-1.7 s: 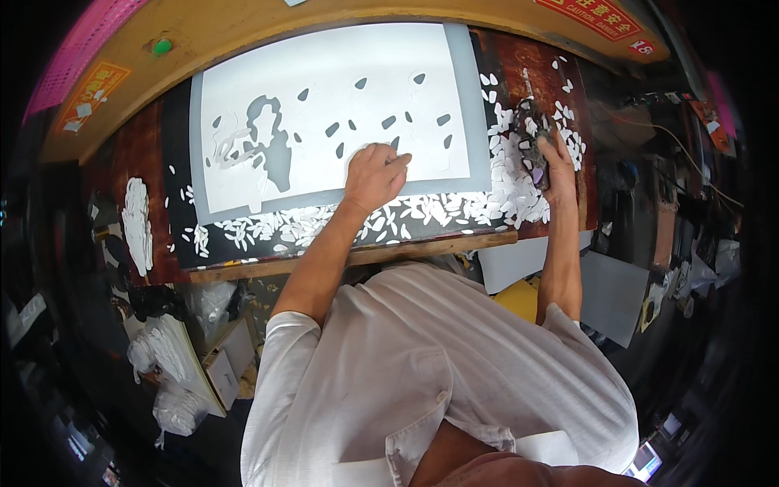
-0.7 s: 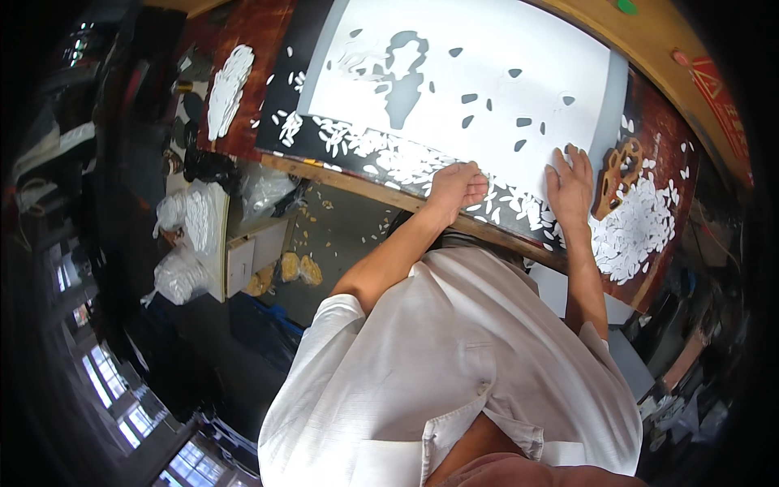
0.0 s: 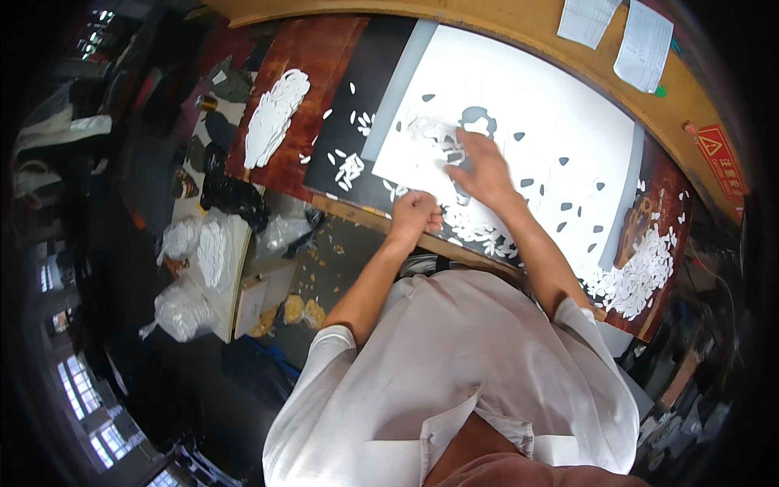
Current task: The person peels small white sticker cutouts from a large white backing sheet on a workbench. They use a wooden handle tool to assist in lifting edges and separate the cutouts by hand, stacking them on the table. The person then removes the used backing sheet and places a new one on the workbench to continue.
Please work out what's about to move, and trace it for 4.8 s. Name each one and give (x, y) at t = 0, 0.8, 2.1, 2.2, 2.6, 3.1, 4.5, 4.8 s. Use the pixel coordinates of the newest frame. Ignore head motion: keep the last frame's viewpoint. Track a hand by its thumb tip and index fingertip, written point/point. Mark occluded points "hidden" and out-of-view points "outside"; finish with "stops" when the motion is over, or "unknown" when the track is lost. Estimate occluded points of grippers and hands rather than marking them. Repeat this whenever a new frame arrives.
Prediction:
white perforated cutout: (433, 138) (478, 132) (482, 185) (474, 200) (483, 204) (490, 199) (490, 183) (471, 188)
left hand: (435, 198)/(436, 202) (435, 196)/(436, 205) (447, 190)/(456, 180) (437, 196)/(448, 190) (444, 209)/(445, 207) (468, 196)/(454, 197) (456, 169)/(452, 169) (415, 190)/(409, 182)
right hand: (456, 167)/(461, 134) (482, 167)/(476, 140) (535, 121)/(526, 126) (548, 122)/(541, 126) (525, 181)/(524, 164) (507, 196)/(508, 183) (521, 188)/(514, 172) (472, 212)/(472, 174)

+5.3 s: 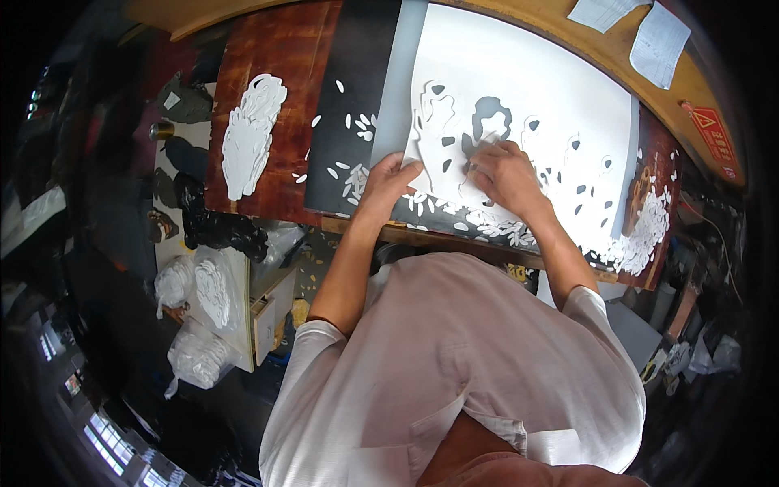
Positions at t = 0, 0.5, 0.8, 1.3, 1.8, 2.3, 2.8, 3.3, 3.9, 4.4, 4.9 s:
white perforated cutout: (482, 177) (478, 173) (475, 171) (470, 167) (470, 167) (480, 177) (479, 181) (485, 175) (476, 182) (474, 54) (422, 150)
left hand: (418, 161)/(420, 160) (420, 147)/(426, 155) (417, 147)/(422, 155) (426, 94)/(429, 104) (423, 102)/(425, 111) (410, 138)/(416, 153) (414, 136)/(418, 148) (413, 138)/(418, 149) (414, 137)/(419, 148) (414, 134)/(422, 145) (408, 132)/(422, 139)
right hand: (482, 176)/(478, 163) (429, 166)/(423, 145) (432, 182)/(427, 177) (432, 110)/(431, 95) (442, 216)/(430, 206) (458, 196)/(492, 164) (473, 207)/(489, 170) (465, 209)/(470, 198) (469, 212)/(465, 190) (520, 100)/(518, 69) (435, 169)/(426, 142)

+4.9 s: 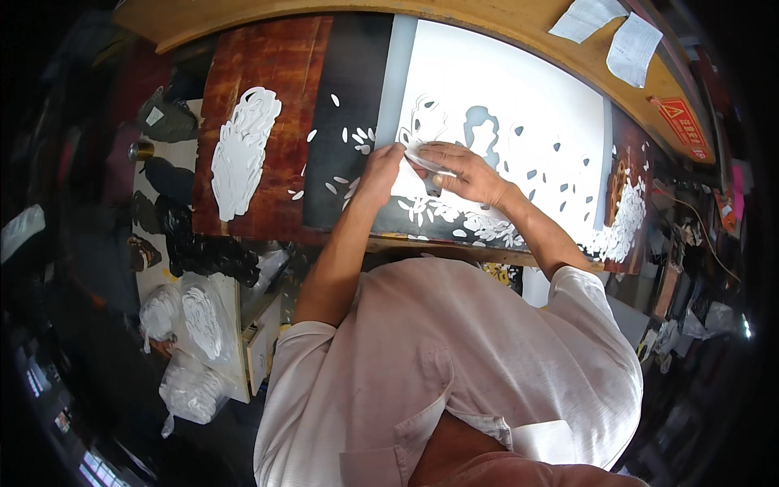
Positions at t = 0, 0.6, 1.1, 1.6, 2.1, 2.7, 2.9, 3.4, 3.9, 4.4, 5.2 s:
white perforated cutout: (428, 159) (524, 16) (284, 97) hidden hidden hidden hidden hidden hidden hidden hidden
white perforated cutout: (425, 136) (510, 25) (314, 102) hidden hidden hidden hidden hidden hidden hidden hidden
stack of white cutouts: (243, 151) (243, 151) (243, 151) (258, 141) (280, 155) (296, 178) (294, 186) (280, 170) (275, 165) (274, 152) (290, 144)
left hand: (401, 145)/(414, 151) (402, 148)/(406, 151) (264, 199)/(264, 193) (235, 169)/(243, 178) (265, 177)/(262, 179) (276, 199)/(270, 188) (278, 209)/(282, 194) (263, 217)/(237, 187) (261, 204)/(232, 178) (260, 187)/(231, 158) (271, 190)/(233, 168)
right hand: (433, 178)/(422, 153) (539, 16)/(530, 2) (301, 62)/(302, 55) (252, 178)/(239, 156) (279, 118)/(291, 103) (297, 149)/(299, 134) (303, 153)/(304, 136) (295, 170)/(280, 130) (287, 169)/(281, 130) (287, 101)/(283, 115) (304, 98)/(297, 111)

